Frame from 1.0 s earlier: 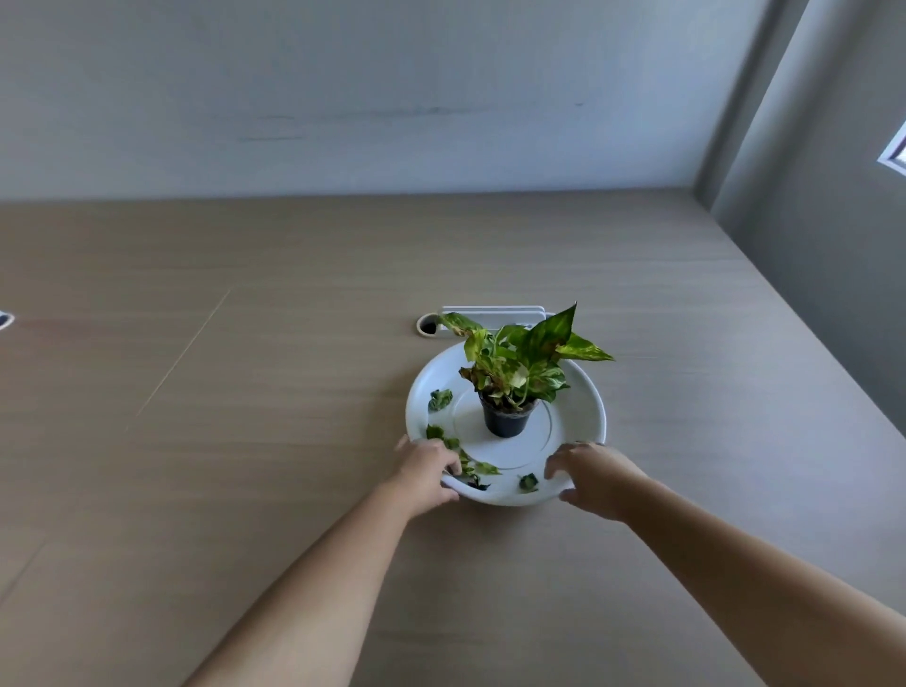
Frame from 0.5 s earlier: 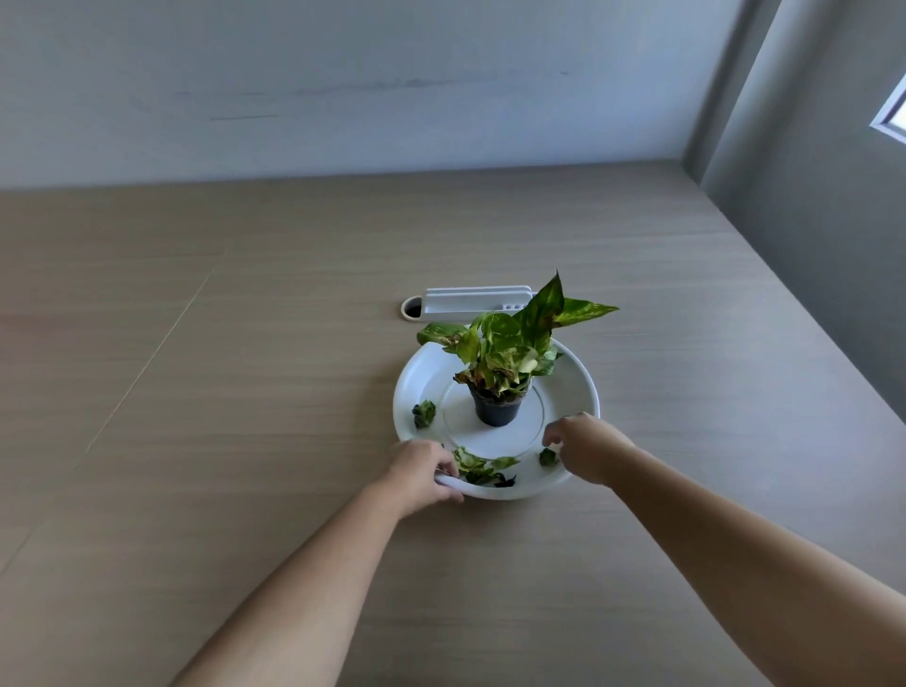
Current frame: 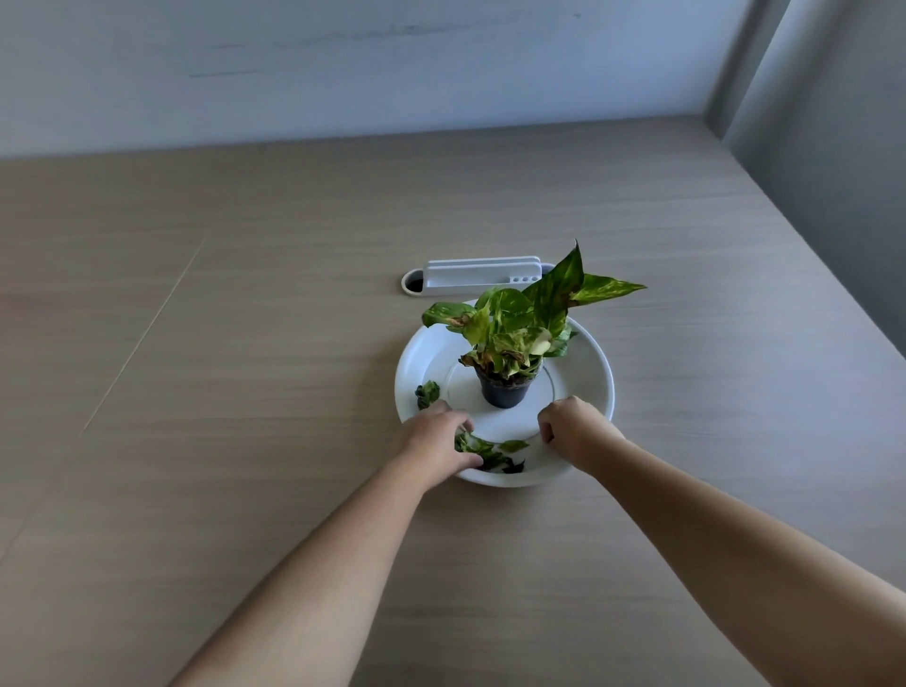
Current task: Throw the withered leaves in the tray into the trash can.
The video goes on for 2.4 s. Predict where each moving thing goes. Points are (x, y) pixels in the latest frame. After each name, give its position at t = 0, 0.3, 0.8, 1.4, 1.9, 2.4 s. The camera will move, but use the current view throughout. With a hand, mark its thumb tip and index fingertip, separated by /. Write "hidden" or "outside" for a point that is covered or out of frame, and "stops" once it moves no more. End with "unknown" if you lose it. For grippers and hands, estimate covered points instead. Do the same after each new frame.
bunch of withered yellow-green leaves: (490, 452) (488, 446) (455, 428) (702, 536) hidden outside
small crumpled dark green leaf: (526, 447) (516, 434) (503, 426) (818, 548) hidden outside
left hand: (485, 460)/(474, 428) (469, 450)/(479, 437) (457, 432)/(464, 433) (585, 455)/(588, 455) outside outside
right hand: (565, 431)/(551, 445) (512, 455)/(507, 441) (527, 442)/(516, 443) (675, 461)/(658, 458) outside outside

